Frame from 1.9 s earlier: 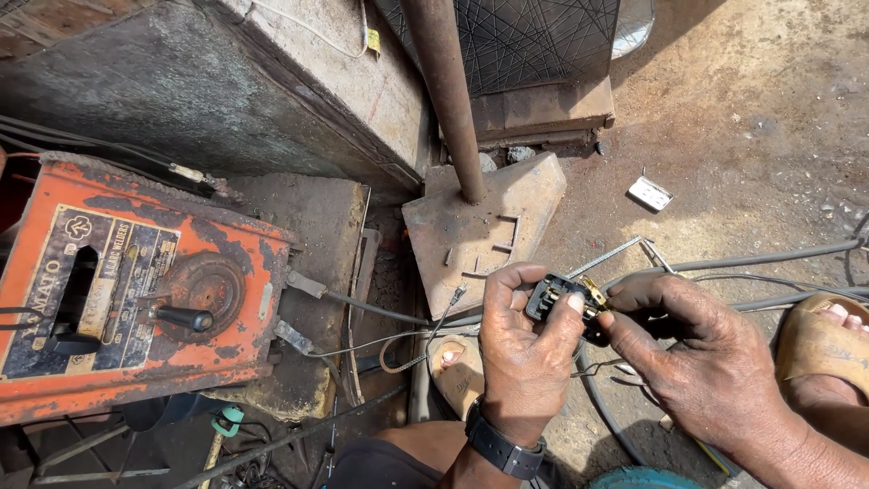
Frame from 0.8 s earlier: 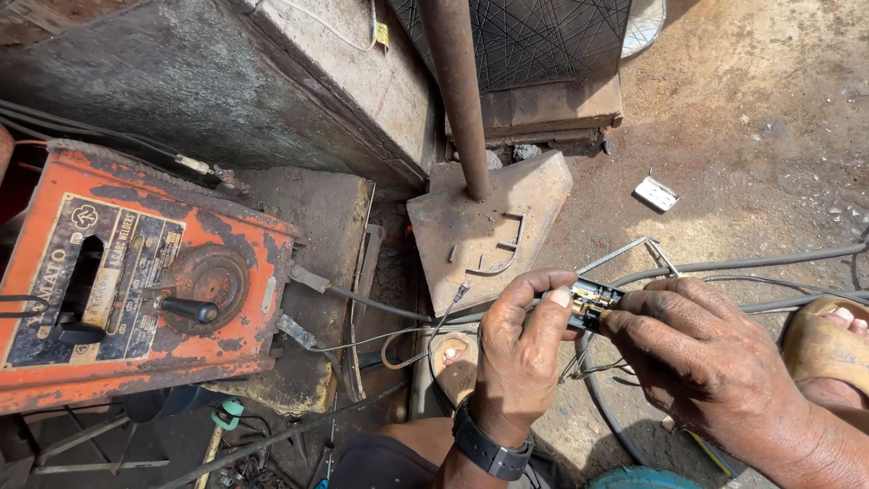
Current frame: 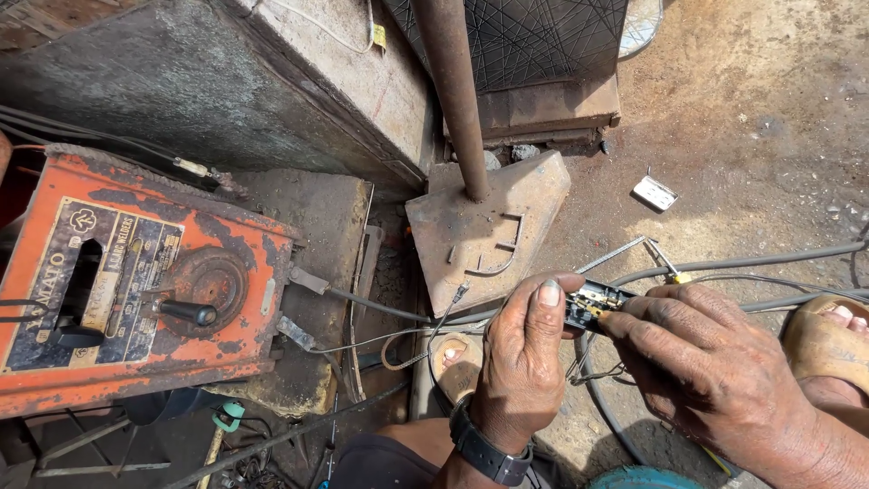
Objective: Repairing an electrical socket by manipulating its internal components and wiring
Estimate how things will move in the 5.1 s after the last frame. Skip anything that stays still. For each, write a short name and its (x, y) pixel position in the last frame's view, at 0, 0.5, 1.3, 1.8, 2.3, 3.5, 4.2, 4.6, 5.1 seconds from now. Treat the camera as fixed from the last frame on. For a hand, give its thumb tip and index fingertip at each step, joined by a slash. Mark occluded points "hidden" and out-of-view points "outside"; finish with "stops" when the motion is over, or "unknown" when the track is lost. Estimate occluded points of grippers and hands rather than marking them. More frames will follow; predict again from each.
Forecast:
black socket base with brass contacts and wires: (595, 306) (605, 305) (610, 334) (618, 335) (623, 311) (616, 314) (630, 302) (629, 296) (621, 294)
left hand: (546, 293)/(580, 283) (571, 301)/(585, 287) (588, 311)/(603, 303) (597, 316)/(616, 302) (605, 306)/(594, 284) (587, 300)/(585, 292) (612, 311)/(603, 307) (602, 314)/(602, 311) (600, 314)/(593, 310)
right hand: (631, 356)/(604, 320) (642, 357)/(599, 320) (632, 323)/(613, 323) (629, 330)/(621, 326) (642, 318)/(632, 306) (625, 338)/(627, 319) (645, 329)/(654, 303) (644, 331)/(659, 305) (646, 331)/(646, 302)

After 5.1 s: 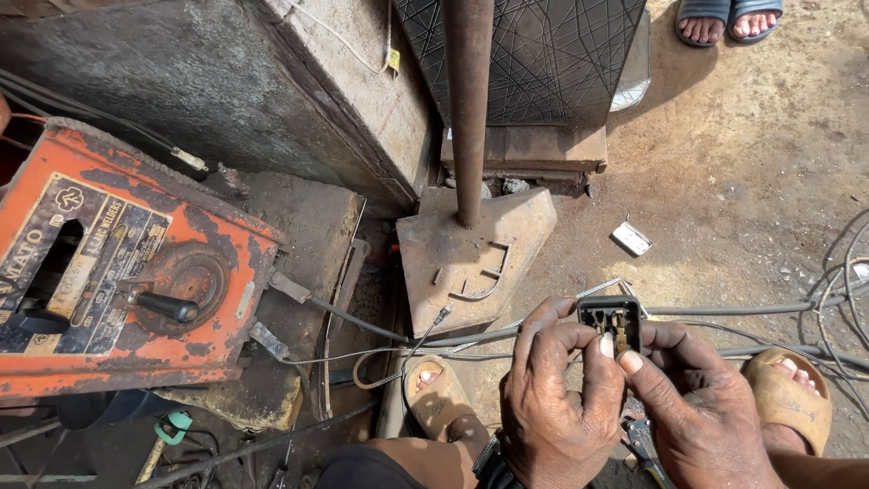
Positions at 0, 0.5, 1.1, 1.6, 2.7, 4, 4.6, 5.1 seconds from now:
black socket base with brass contacts and wires: (611, 327) (607, 333) (605, 343) (615, 334) (609, 330) (589, 332) (582, 331) (578, 335)
left hand: (597, 343)/(591, 339) (593, 339)/(588, 341) (595, 341)/(565, 332) (607, 342)/(590, 308) (615, 349)/(570, 286) (580, 318)/(565, 296) (576, 327)/(561, 306) (589, 329)/(567, 305)
right hand: (627, 365)/(628, 338) (619, 368)/(621, 342) (619, 372)/(622, 346) (627, 355)/(618, 336) (629, 347)/(619, 337) (625, 351)/(604, 322) (608, 356)/(607, 343) (622, 356)/(617, 342)

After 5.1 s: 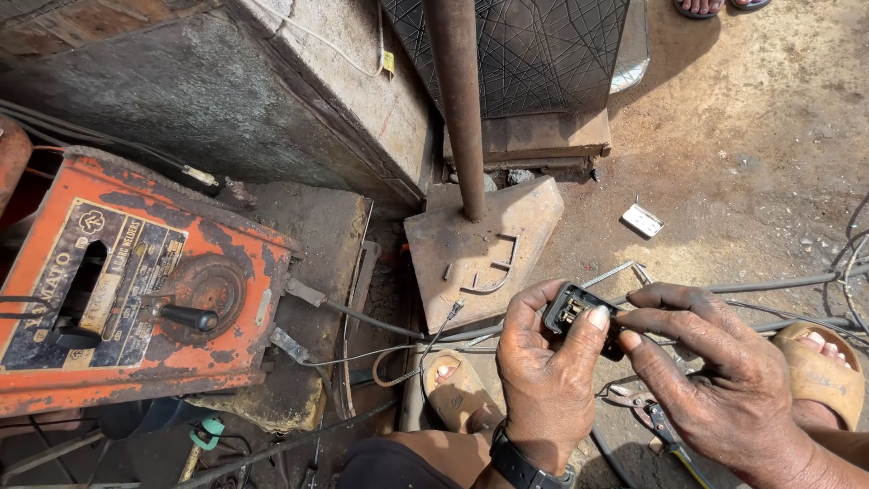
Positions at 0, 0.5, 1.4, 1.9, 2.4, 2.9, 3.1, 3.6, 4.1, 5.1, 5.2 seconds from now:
black socket base with brass contacts and wires: (584, 319) (589, 314) (596, 317) (599, 318) (588, 322) (585, 322) (586, 324) (593, 327) (595, 320) (612, 334) (613, 335)
left hand: (595, 312)/(572, 290) (593, 320)/(588, 302) (600, 332)/(605, 310) (597, 340)/(607, 312) (600, 324)/(585, 305) (591, 316)/(546, 277) (594, 320)/(551, 276) (571, 312)/(567, 292) (572, 311)/(561, 292) (580, 350)/(590, 331) (579, 347)/(590, 336)
right hand: (629, 337)/(623, 323) (614, 334)/(604, 309) (622, 337)/(646, 330) (615, 328)/(624, 316) (630, 331)/(607, 306) (617, 335)/(613, 350) (612, 330)/(604, 335) (608, 330)/(602, 329) (606, 327)/(598, 300) (615, 332)/(603, 318) (616, 334)/(604, 319)

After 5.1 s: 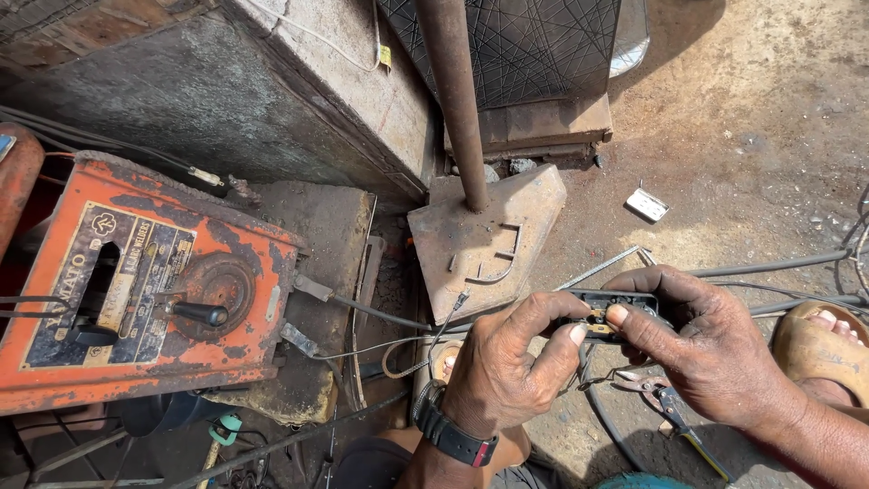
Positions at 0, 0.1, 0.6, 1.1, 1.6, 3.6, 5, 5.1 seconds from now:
black socket base with brass contacts and wires: (608, 315) (609, 316) (609, 323) (602, 325) (596, 339) hidden (508, 271) (510, 267)
white socket cover plate: (646, 205) (646, 205) (646, 205) (646, 205) (646, 205) (653, 211) (640, 361) (674, 330)
left hand: (575, 330)/(584, 311) (574, 327)/(584, 316) (570, 331)/(573, 299) (565, 312)/(570, 305) (558, 341)/(568, 333) unknown
right hand: (613, 314)/(601, 301) (614, 315)/(603, 302) (614, 319)/(604, 310) (610, 321)/(603, 312) (602, 332)/(592, 321) (653, 230)/(666, 206) (677, 391)/(648, 315) (725, 349)/(667, 282)

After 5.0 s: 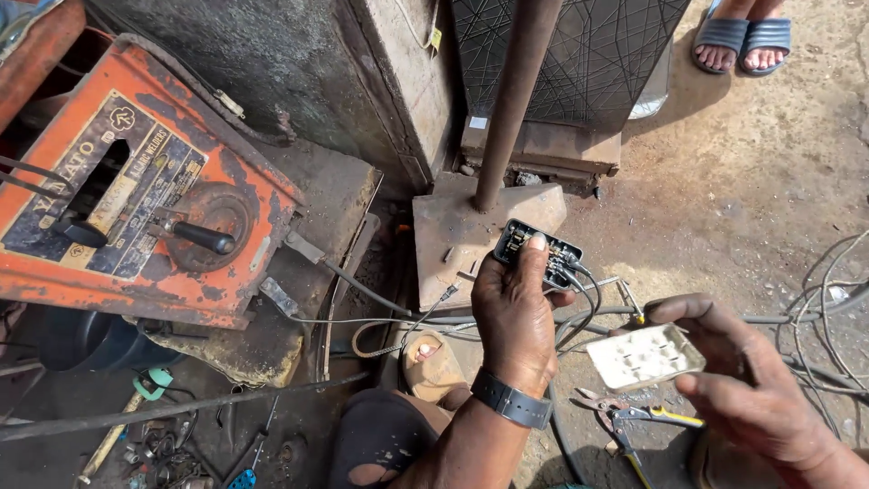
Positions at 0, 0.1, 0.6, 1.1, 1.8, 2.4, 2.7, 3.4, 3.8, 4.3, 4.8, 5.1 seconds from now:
black socket base with brass contacts and wires: (538, 254) (539, 251) (567, 262) (565, 276) (575, 274) (576, 280) (581, 269) (584, 270) (594, 277) (588, 270) (594, 266) (598, 270)
white socket cover plate: (645, 357) (689, 323) (660, 296) (646, 313) (644, 321) (653, 306) (642, 327) (698, 283) (670, 282) (661, 261) (648, 284) (649, 284)
left hand: (536, 245)/(539, 255) (539, 239)/(540, 250) (571, 254)/(565, 273) (565, 265)/(565, 272) (575, 264)/(568, 257) (580, 270)/(573, 268) (586, 259)/(577, 256) (586, 262)/(575, 267) (597, 267)/(593, 259) (591, 259)/(585, 255) (599, 261)/(597, 265) (557, 255)/(604, 261)
right hand: (677, 387)/(656, 318) (739, 347)/(688, 287) (603, 318)/(623, 279) (611, 308)/(609, 295) (621, 299)/(632, 274) (629, 301)/(615, 302) (626, 293)/(628, 285) (708, 264)/(700, 216) (679, 243)/(662, 226) (643, 300)/(661, 226) (614, 314)/(637, 261) (615, 312)/(635, 260)

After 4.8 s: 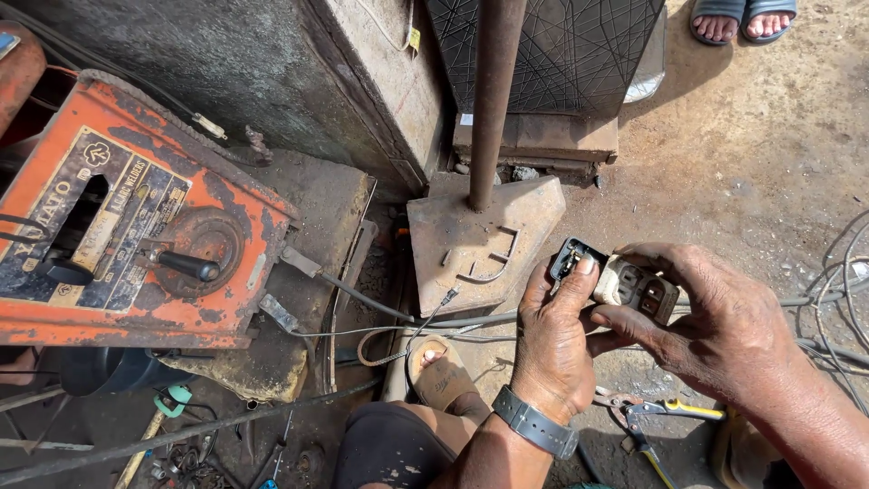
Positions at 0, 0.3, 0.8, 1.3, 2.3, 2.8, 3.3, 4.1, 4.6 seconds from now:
black socket base with brass contacts and wires: (584, 268) (590, 271) (591, 268) (591, 274) (555, 315) (567, 322) (602, 279) (621, 333) (622, 315)
white socket cover plate: (635, 291) (637, 290) (629, 287) (628, 284) (555, 282) (565, 290) (588, 297) (615, 352) (611, 338)
left hand: (589, 262)/(588, 266) (545, 257)/(596, 261) (574, 268)/(602, 273) (603, 278)/(616, 269) (553, 284)/(557, 280) (565, 287)/(561, 278) (593, 303)/(571, 273) (593, 344)/(601, 307) (610, 335)/(610, 296)
right hand: (608, 318)/(630, 260) (609, 316)/(628, 259) (602, 320)/(623, 251) (605, 315)/(618, 254) (605, 339)/(609, 306) (611, 332)/(614, 307) (612, 323)/(605, 294) (626, 389)/(634, 342) (626, 375)/(619, 362)

